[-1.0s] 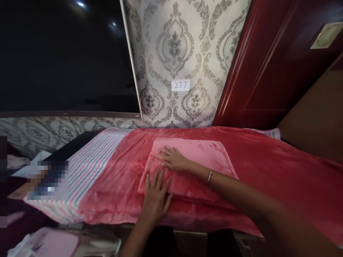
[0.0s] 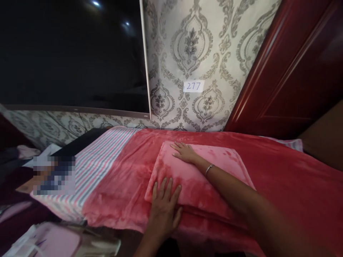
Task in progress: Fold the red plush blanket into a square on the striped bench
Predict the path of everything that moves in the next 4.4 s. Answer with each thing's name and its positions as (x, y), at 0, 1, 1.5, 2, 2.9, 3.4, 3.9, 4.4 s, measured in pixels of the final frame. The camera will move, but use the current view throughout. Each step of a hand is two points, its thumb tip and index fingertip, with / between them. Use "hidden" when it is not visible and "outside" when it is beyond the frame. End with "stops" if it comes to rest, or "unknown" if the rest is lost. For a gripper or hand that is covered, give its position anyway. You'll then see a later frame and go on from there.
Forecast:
folded pink-red plush blanket: (197, 178) (197, 178) (197, 178) (197, 178) (197, 178) (200, 174) (201, 173) (204, 168)
left hand: (176, 204)/(181, 186) (165, 203)/(168, 183) (165, 201)/(168, 182) (166, 197)/(167, 181) (180, 201)/(187, 183) (209, 206)/(216, 184) (208, 194)/(221, 182) (214, 174)/(226, 160)
right hand: (171, 154)/(171, 145) (162, 151)/(160, 146) (163, 149)/(161, 142) (217, 173)/(213, 158) (259, 199)/(252, 182) (265, 193)/(255, 178) (269, 193)/(256, 181) (256, 204)/(247, 199)

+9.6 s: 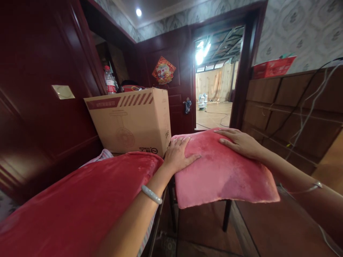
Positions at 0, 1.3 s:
folded pink-red plush blanket: (222, 168) (221, 176)
left hand: (200, 156)/(191, 139) outside
right hand: (218, 139)/(212, 132) (191, 154)/(190, 140)

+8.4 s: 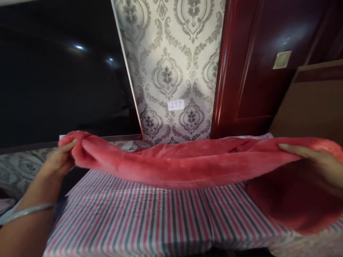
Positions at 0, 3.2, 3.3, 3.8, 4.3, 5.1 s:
large red plush blanket: (196, 164) (198, 183) (198, 183) (196, 171) (188, 172) hidden
left hand: (82, 137)/(88, 135) (265, 230)/(269, 232) (256, 215)/(259, 216) (203, 183)/(199, 174) stops

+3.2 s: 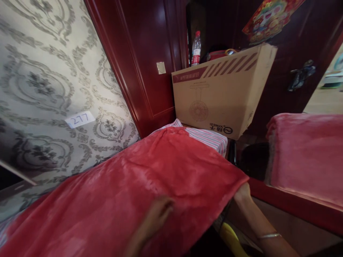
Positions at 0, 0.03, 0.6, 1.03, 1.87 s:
large red plush blanket: (126, 200) (126, 200) (113, 194) (110, 197) hidden
left hand: (168, 207)/(173, 205) (163, 199)/(168, 197) (134, 195)/(132, 187) stops
right hand: (237, 170)/(227, 168) (237, 170)/(227, 168) (185, 186)/(183, 185) (184, 155)/(186, 159) unknown

